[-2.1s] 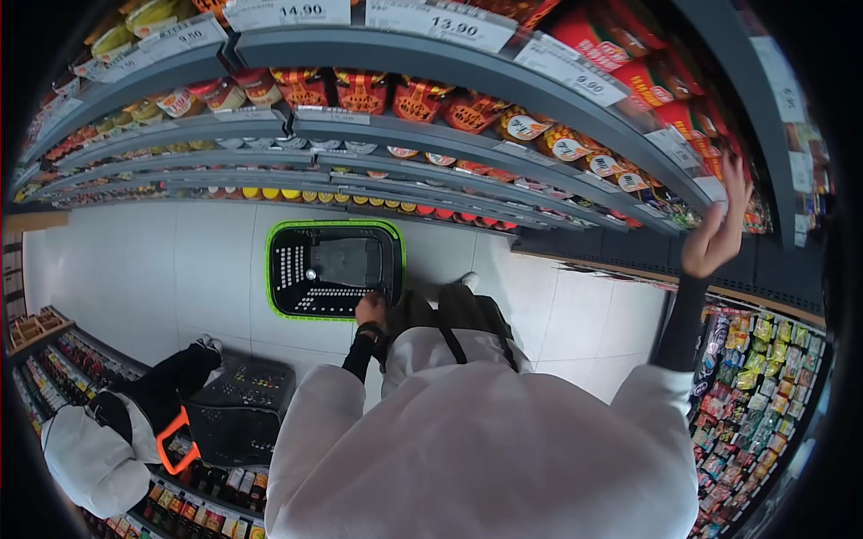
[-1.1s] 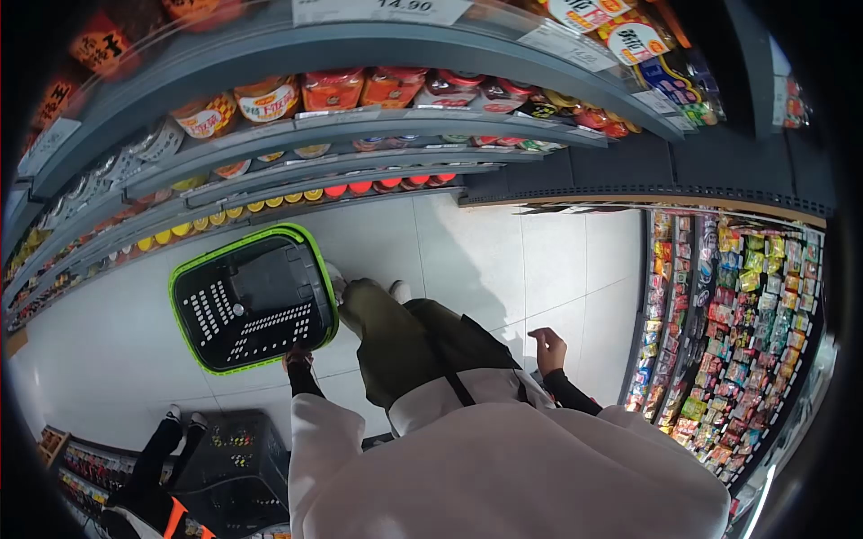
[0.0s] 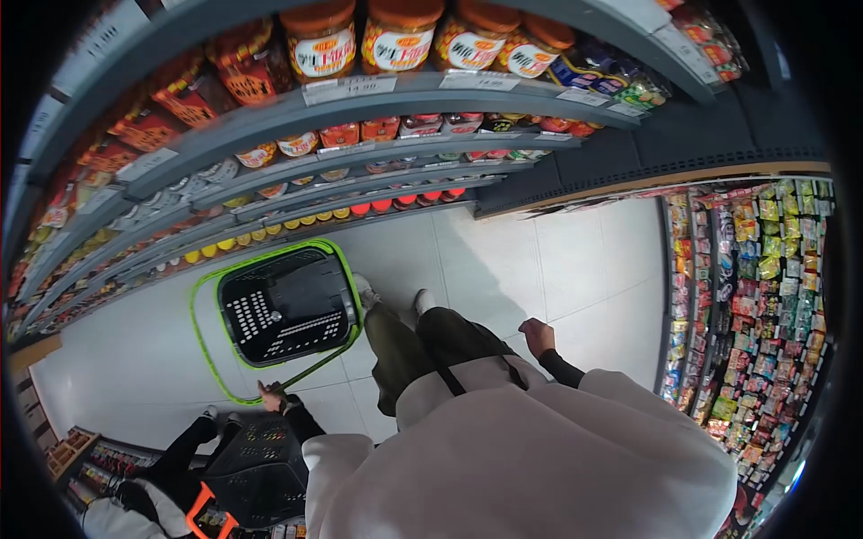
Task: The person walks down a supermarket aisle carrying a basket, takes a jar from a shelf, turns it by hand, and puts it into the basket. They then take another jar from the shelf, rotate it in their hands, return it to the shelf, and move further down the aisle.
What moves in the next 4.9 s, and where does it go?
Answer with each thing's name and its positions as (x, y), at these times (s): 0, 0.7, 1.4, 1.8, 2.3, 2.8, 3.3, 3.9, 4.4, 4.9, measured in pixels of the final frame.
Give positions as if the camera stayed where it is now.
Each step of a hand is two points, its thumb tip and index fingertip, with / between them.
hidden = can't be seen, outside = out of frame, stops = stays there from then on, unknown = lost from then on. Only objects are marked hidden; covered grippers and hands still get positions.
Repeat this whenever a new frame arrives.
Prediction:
black shopping basket with green rim and handle: (287, 305) (314, 344) (383, 363) (466, 368) (501, 355) (424, 344) (372, 308) (323, 303) (227, 327) (199, 327)
small jar with red label and checkered lid: (275, 317) (289, 336) (332, 328) (403, 309) (484, 295) (445, 303) (407, 289) (380, 286) (310, 301) (283, 305)
left hand: (257, 382)/(260, 380) (423, 361)/(417, 357) (508, 439)/(499, 447) (517, 476)/(503, 475) (464, 478)/(454, 465) (357, 403)/(359, 396) (212, 368)/(213, 366) (153, 354)/(157, 352) (122, 377)/(122, 372) (99, 352)/(102, 351)
right hand: (526, 325)/(523, 330) (444, 282)/(419, 296) (511, 335)/(510, 349) (560, 412)/(556, 423) (504, 458)/(501, 460) (355, 432)/(366, 427) (279, 374)/(293, 387) (237, 356)/(249, 366) (174, 356)/(181, 366) (154, 357)/(164, 367)

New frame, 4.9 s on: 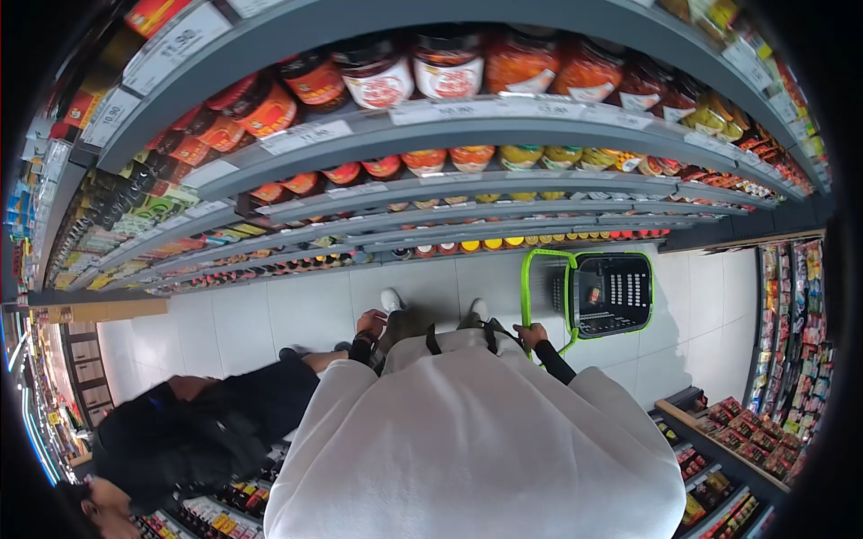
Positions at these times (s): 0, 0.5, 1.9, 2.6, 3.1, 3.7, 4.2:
black shopping basket with green rim and handle: (610, 294) (565, 295) (361, 318) (308, 327) (259, 322) (226, 319) (180, 324)
small jar with red label and checkered lid: (595, 295) (546, 294) (351, 321) (302, 332) (256, 326) (223, 320) (180, 326)
left hand: (381, 322)/(387, 321) (324, 329)/(322, 326) (243, 356)/(242, 352) (214, 358)/(218, 357) (200, 361)/(201, 358) (174, 339)/(177, 338) (158, 349)/(157, 346)
right hand: (514, 327)/(520, 337) (469, 329)/(471, 340) (312, 341)/(322, 354) (273, 336)/(281, 344) (242, 336)/(251, 347) (206, 327)/(220, 339) (173, 325)/(181, 339)

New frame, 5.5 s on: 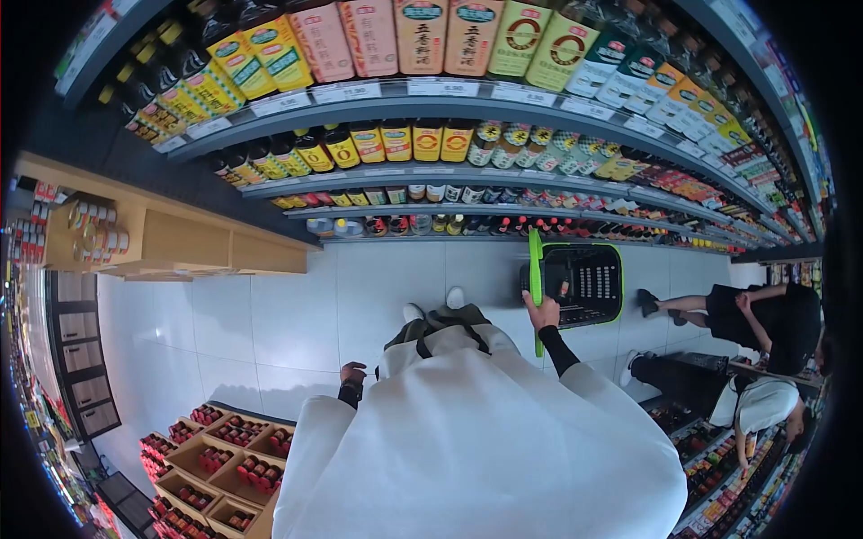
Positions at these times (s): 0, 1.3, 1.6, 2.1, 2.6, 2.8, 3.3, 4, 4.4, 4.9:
black shopping basket with green rim and handle: (577, 284) (476, 309) (439, 326) (396, 342) (389, 341) (395, 336) (390, 327) (352, 299) (334, 303) (367, 297)
small jar with red label and checkered lid: (564, 288) (503, 318) (465, 337) (420, 338) (409, 343) (399, 335) (375, 315) (345, 288) (316, 279) (336, 282)
left hand: (363, 376)/(364, 368) (389, 358)/(388, 357) (350, 416)/(347, 414) (380, 467)/(374, 466) (418, 426)/(411, 432) (425, 396)/(415, 406) (412, 356)/(404, 366) (324, 312)/(322, 327) (280, 330)/(281, 343) (299, 335)/(294, 329)
right hand: (526, 292)/(536, 302) (408, 403)/(414, 409) (391, 444)/(401, 442) (414, 464)/(415, 453) (441, 412)/(439, 393) (435, 379)/(428, 359) (418, 330)/(409, 317) (454, 294)/(449, 295) (487, 287)/(484, 290) (458, 279)/(457, 281)

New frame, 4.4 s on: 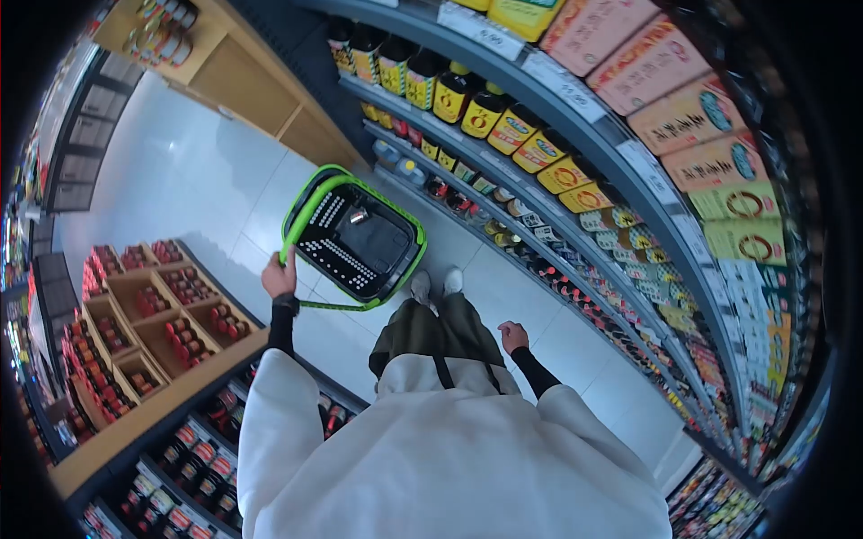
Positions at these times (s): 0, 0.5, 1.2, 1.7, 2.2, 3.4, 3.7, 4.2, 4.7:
black shopping basket with green rim and handle: (356, 240) (385, 247) (405, 252) (385, 239) (386, 230) stops
small jar with red label and checkered lid: (359, 216) (370, 221) (378, 224) (359, 209) (348, 208) (362, 211) stops
left hand: (292, 247)/(284, 257) (303, 249)/(301, 240) (352, 273)/(343, 276) (330, 248)/(325, 248) (336, 241)/(314, 250) (345, 247)/(334, 243) (346, 246)/(333, 243) (344, 270)/(326, 266) (348, 321)/(347, 316)
right hand: (504, 328)/(500, 328) (484, 300)/(482, 301) (464, 269)/(479, 261) (433, 253)/(450, 247) (378, 228)/(374, 219) (364, 215)/(359, 204) (372, 225)/(368, 211) (407, 291)/(409, 282) (413, 281)/(420, 284)

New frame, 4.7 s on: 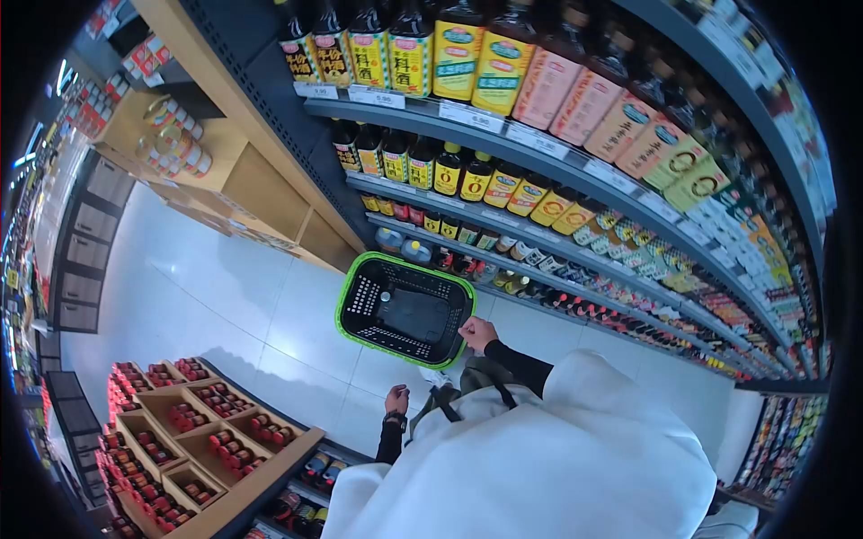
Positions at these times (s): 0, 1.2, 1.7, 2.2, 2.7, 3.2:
left hand: (405, 391)/(402, 388) (513, 280)/(513, 271) (535, 103)/(518, 82) (540, 7)/outside (550, 2)/outside outside
right hand: (459, 333)/(465, 335) (584, 316)/(586, 321) (597, 306)/(596, 312) (570, 270)/(567, 271) (584, 290)/(579, 291) (600, 291)/(595, 293)

